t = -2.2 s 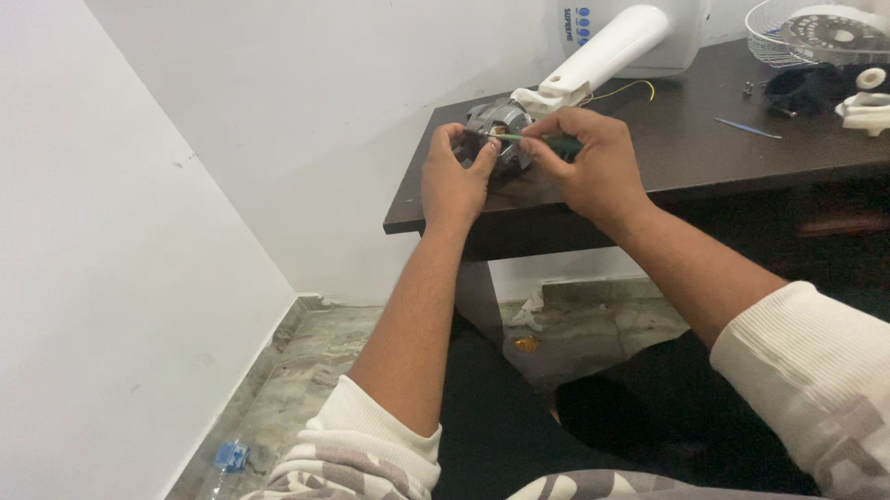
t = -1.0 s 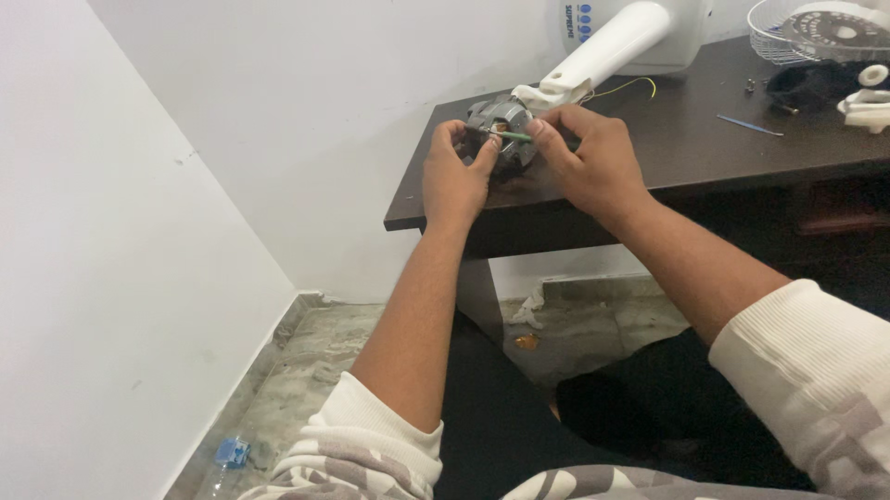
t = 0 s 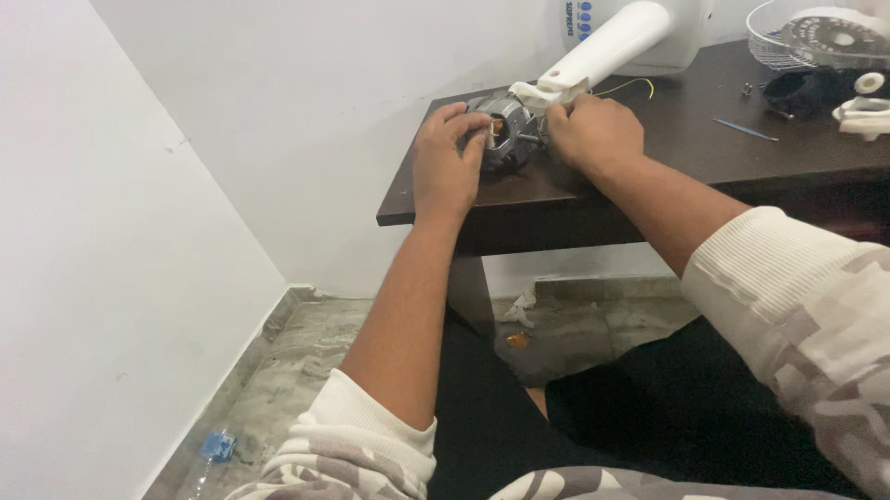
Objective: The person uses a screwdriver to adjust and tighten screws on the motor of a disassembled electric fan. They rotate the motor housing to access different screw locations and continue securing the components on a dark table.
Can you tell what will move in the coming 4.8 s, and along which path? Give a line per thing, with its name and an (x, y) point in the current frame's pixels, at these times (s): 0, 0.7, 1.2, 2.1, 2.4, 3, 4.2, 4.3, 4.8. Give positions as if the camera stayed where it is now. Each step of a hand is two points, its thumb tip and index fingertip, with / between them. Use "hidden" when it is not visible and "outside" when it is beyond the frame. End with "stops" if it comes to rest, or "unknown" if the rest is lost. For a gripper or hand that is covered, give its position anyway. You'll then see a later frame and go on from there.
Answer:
left hand: (483, 135)/(485, 120) (477, 145)/(453, 90) (481, 150)/(467, 117) stops
right hand: (555, 106)/(574, 117) (513, 128)/(522, 119) (493, 132)/(508, 122) stops

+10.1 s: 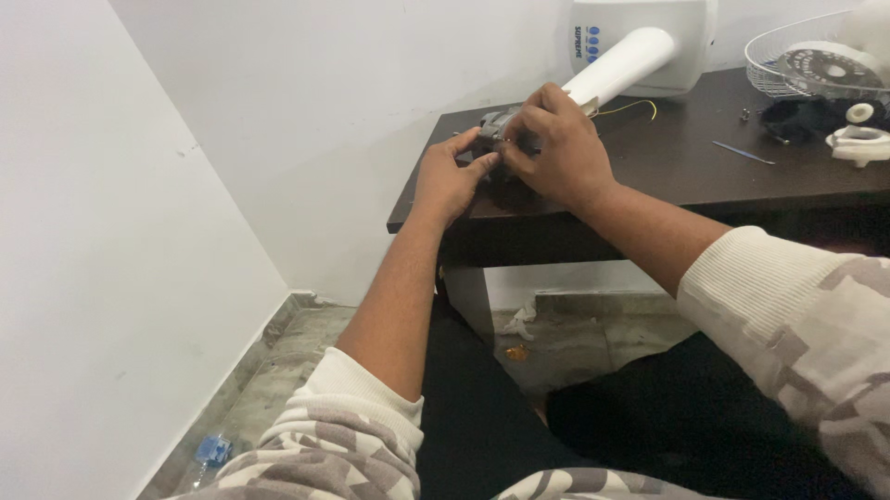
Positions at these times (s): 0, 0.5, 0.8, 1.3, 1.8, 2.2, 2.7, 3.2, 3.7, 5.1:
grey metal fan motor: (498, 139) (498, 138) (498, 139) (500, 138) (505, 140) (502, 142) (497, 157) (509, 159) (508, 143) (531, 160)
left hand: (496, 159)/(477, 128) (496, 159)/(476, 129) (496, 160)/(477, 131) (497, 160)/(479, 129) (502, 160)/(483, 131) (489, 154)/(465, 128) (482, 159)/(466, 138) (492, 150)/(472, 140) (494, 152)/(471, 126) (562, 139)/(519, 134)
right hand: (505, 148)/(517, 138) (506, 150)/(516, 138) (508, 147)/(521, 138) (512, 150)/(527, 142) (520, 144)/(536, 142) (623, 109)/(633, 110) unknown

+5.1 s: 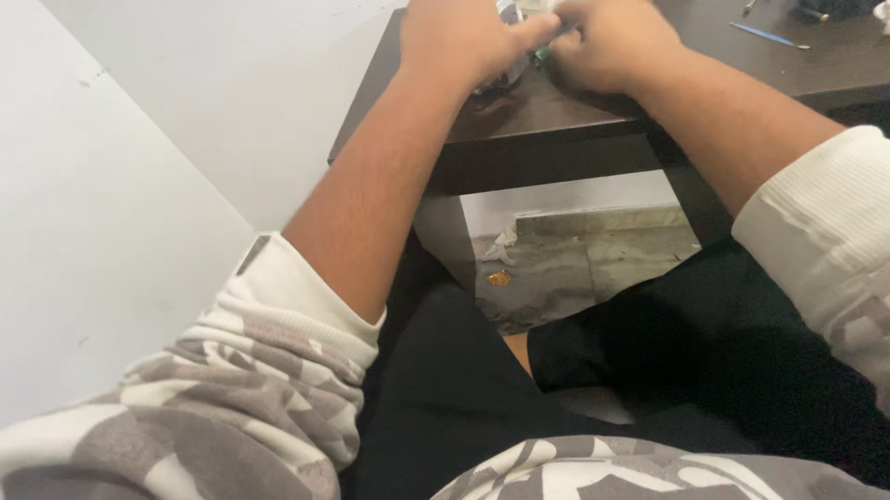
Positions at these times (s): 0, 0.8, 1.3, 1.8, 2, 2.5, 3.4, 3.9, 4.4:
green screwdriver: (545, 51) hidden hidden (549, 9) outside (579, 1) (618, 39) stops
grey metal fan motor: (503, 62) (473, 54) (459, 23) (460, 42) (465, 50) (470, 53) (466, 67) (471, 64) (480, 49)
left hand: (537, 30)/(489, 32) (508, 27)/(470, 21) outside outside/(449, 31) outside/(455, 39) (477, 2)/(451, 35) (491, 26)/(460, 39) (495, 14)/(461, 41) outside/(448, 7)
right hand: (552, 44)/(551, 34) (553, 52)/(559, 35) (558, 34)/(566, 20) (568, 16)/(575, 7) outside (573, 49)/(570, 43) (532, 81)/(516, 31) (533, 70)/(536, 56) (528, 55)/outside

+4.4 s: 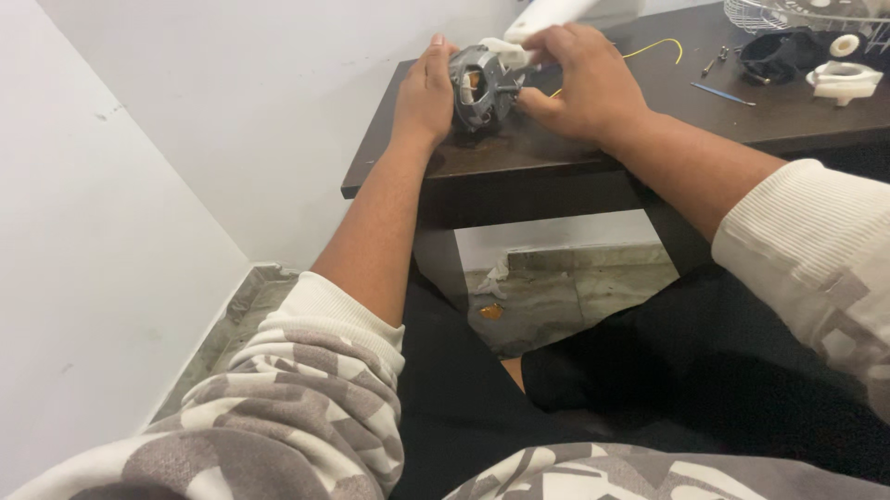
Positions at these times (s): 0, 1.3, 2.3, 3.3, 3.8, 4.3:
grey metal fan motor: (481, 90) (489, 93) (496, 87) (508, 91) stops
white fan stand with base: (553, 14) outside outside outside outside (513, 0)
left hand: (437, 40)/(452, 52) (463, 57)/(462, 82) (466, 56)/(463, 97) (492, 57)/(468, 102) (494, 58)/(466, 110) (493, 59)/(467, 117)
right hand: (526, 97)/(530, 48) (476, 123)/(508, 50) (488, 112)/(515, 48) (509, 134)/(517, 51) (513, 136)/(521, 59) (519, 136)/(519, 62)

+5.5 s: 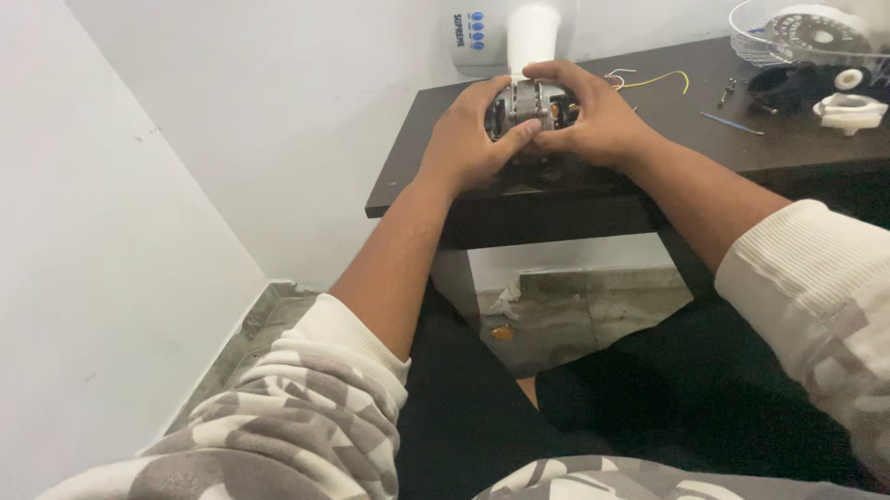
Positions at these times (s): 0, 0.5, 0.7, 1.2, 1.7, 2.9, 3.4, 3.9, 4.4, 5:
grey metal fan motor: (528, 115) (535, 115) (537, 112) (535, 122) (533, 123) (562, 109) (551, 120) (569, 123) (580, 111) (574, 114)
white fan stand with base: (530, 32) (533, 28) (533, 29) (530, 36) (527, 51) (522, 38) (488, 37) (444, 52) (421, 58) (410, 56)
left hand: (534, 130)/(505, 79) (525, 150)/(512, 76) (523, 156)/(509, 80) (515, 158)/(505, 85) (516, 158)/(507, 89) (563, 151)/(537, 84) (483, 58)/(489, 93) (490, 81)/(494, 84) (486, 75)/(489, 82) (480, 65)/(484, 74)
right hand: (531, 146)/(528, 72) (536, 155)/(533, 78) (540, 151)/(538, 70) (558, 100)/(550, 78) (543, 130)/(540, 87) (541, 114)/(566, 70) (540, 127)/(548, 78) (567, 110)/(571, 63) (594, 79)/(593, 58) (591, 92)/(587, 58)

